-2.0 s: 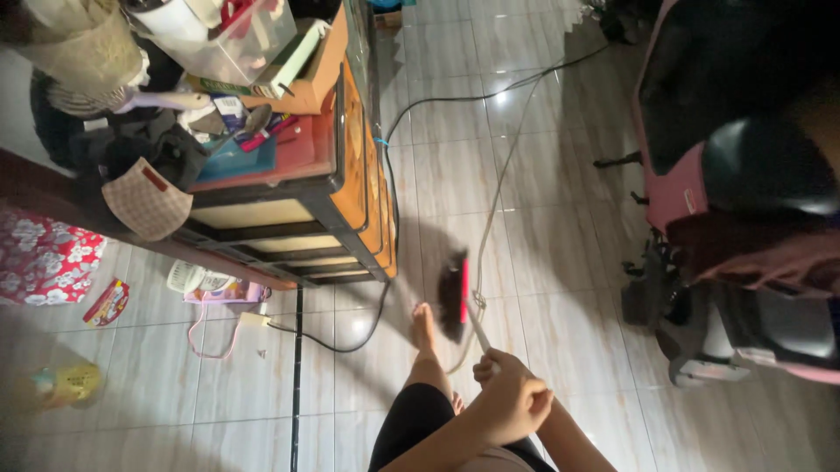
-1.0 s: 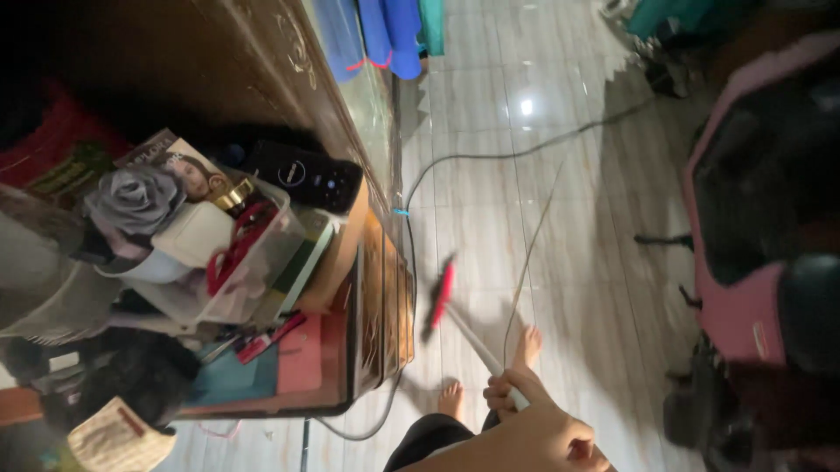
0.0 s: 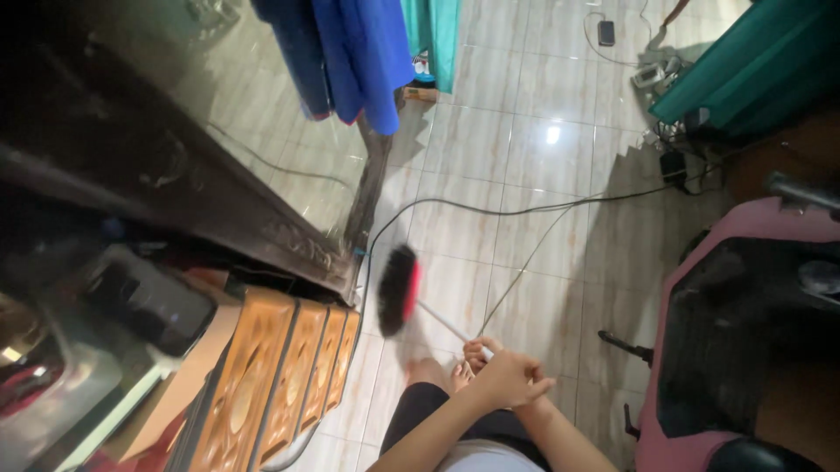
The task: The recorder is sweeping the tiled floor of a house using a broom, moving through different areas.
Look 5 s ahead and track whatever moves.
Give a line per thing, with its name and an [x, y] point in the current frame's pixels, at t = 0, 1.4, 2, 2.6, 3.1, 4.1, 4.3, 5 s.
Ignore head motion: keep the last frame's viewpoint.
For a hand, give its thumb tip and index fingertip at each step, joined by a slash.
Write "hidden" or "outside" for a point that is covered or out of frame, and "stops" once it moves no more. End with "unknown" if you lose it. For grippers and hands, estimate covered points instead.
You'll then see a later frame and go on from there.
red broom with black bristles and white handle: [423, 307] [490, 191] [472, 230] [421, 429] [520, 356] [492, 410] [502, 329] [346, 448]
left hand: [548, 383]/[534, 380] [540, 247]/[527, 257] [619, 259]/[610, 275] [548, 343]/[546, 357] [647, 443]/[638, 461] outside [568, 407]/[560, 417] [449, 303]/[452, 322]
right hand: [503, 343]/[471, 340] [498, 258]/[502, 266] [519, 264]/[526, 265] [490, 385]/[495, 386] [548, 380]/[563, 378] [540, 414]/[556, 410] [506, 381]/[520, 378] [404, 366]/[407, 370]

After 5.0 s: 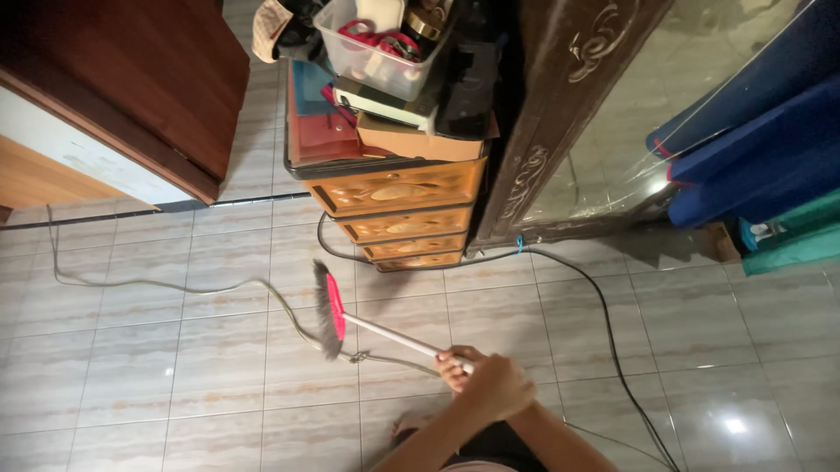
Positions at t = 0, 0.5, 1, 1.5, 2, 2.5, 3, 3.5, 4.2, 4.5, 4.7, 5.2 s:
red broom with black bristles and white handle: [365, 325] [566, 348] [375, 317] [188, 318] [192, 329] [120, 177] [60, 230] [27, 199] outside outside outside outside
left hand: [532, 387]/[512, 396] [566, 428]/[534, 432] [416, 371]/[405, 377] [300, 370]/[296, 374] [225, 317]/[229, 319] [151, 223]/[147, 232] [145, 191]/[148, 197] [16, 189]/[24, 196] outside outside outside outside
right hand: [444, 352]/[441, 357] [545, 379]/[540, 388] [384, 353]/[387, 360] [279, 346]/[287, 348] [247, 328]/[252, 332] [195, 230]/[205, 230] [135, 229]/[137, 231] [96, 225]/[104, 221] outside outside outside [33, 286]/[37, 279]

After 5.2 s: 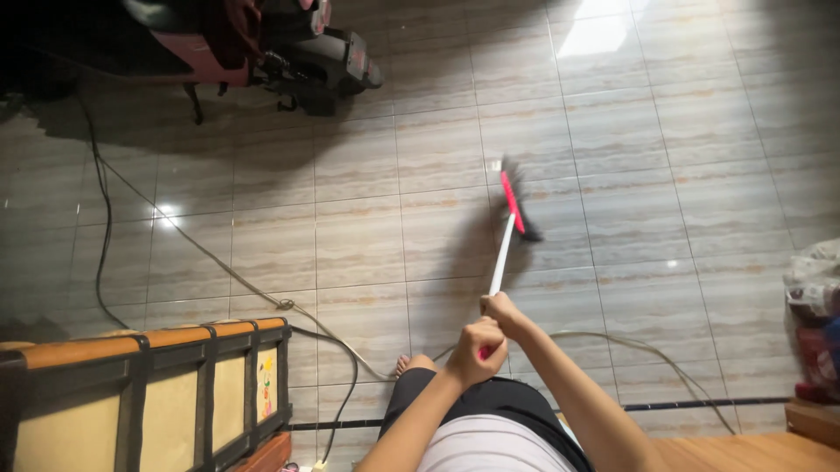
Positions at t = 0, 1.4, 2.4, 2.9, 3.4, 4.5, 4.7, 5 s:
red broom with black bristles and white handle: [508, 233] [552, 195] [776, 266] [809, 224] outside outside outside outside
left hand: [508, 343]/[494, 351] [461, 225]/[445, 219] [717, 277]/[694, 270] [809, 386]/[781, 368] outside outside outside outside
right hand: [482, 303]/[484, 311] [491, 225]/[482, 230] [672, 254]/[670, 270] [769, 298]/[753, 288] outside outside outside outside

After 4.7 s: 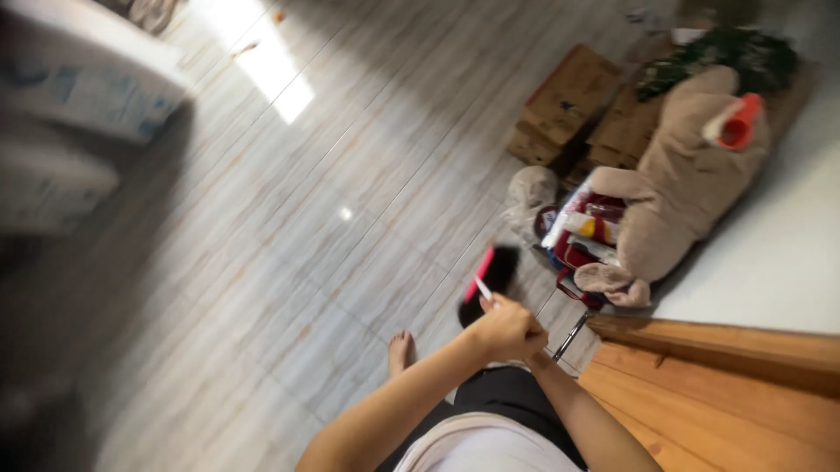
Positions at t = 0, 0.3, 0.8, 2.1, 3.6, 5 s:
red broom with black bristles and white handle: [483, 288] [390, 264] outside outside outside outside
left hand: [542, 341]/[531, 342] [496, 368]/[483, 386] [389, 458]/outside outside outside outside
right hand: [485, 311]/[484, 295] [432, 304]/[417, 292] [333, 464]/outside outside outside outside

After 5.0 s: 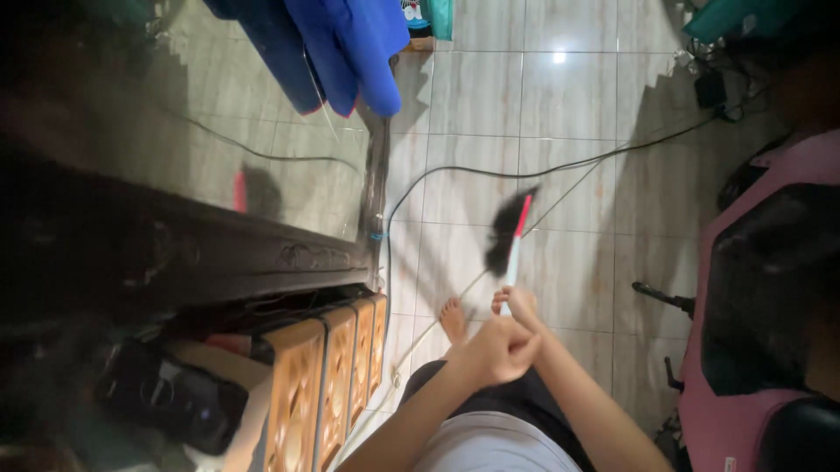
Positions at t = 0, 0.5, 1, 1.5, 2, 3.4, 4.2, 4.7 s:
red broom with black bristles and white handle: [514, 249] [425, 193] [524, 95] [457, 35] outside outside outside outside
left hand: [537, 347]/[514, 359] [599, 268]/[588, 270] [635, 135]/[608, 154] [563, 66]/[549, 81] outside/[530, 15] outside outside outside
right hand: [502, 293]/[499, 294] [488, 232]/[492, 237] [534, 170]/[538, 175] [490, 72]/[494, 73] [468, 63]/[469, 63] [548, 1]/[543, 2] outside outside

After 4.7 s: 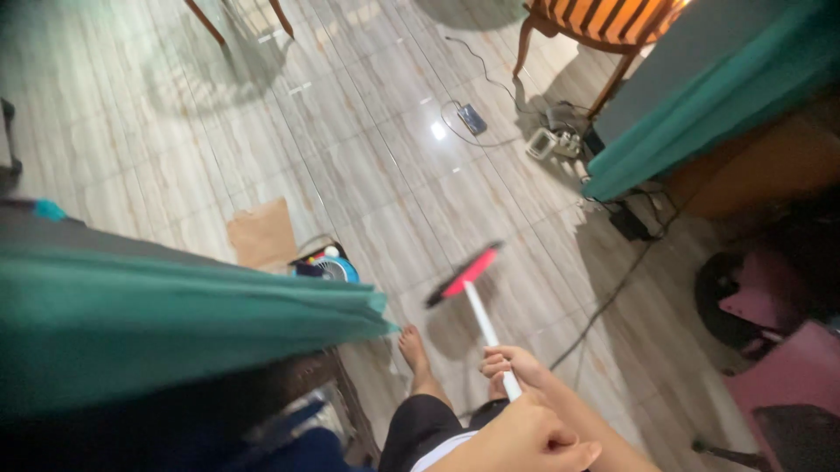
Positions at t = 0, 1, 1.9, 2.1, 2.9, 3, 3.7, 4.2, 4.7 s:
red broom with black bristles and white handle: [475, 302] [465, 157] [601, 83] [601, 84] [685, 159] [656, 162] [628, 397] [565, 369] [807, 373]
left hand: [592, 452]/[547, 455] [517, 303]/[494, 304] [671, 147]/[641, 153] [648, 187]/[631, 189] [610, 166]/[600, 160] [582, 206]/[569, 203] [480, 300]/[490, 293] [476, 394]/[487, 384] [718, 370]/[707, 335]
right hand: [487, 345]/[503, 355] [480, 226]/[485, 230] [587, 149]/[587, 152] [591, 161]/[586, 159] [602, 203]/[600, 201] [587, 214]/[584, 210] [531, 344]/[521, 345] [494, 365]/[489, 368] [683, 356]/[668, 369]

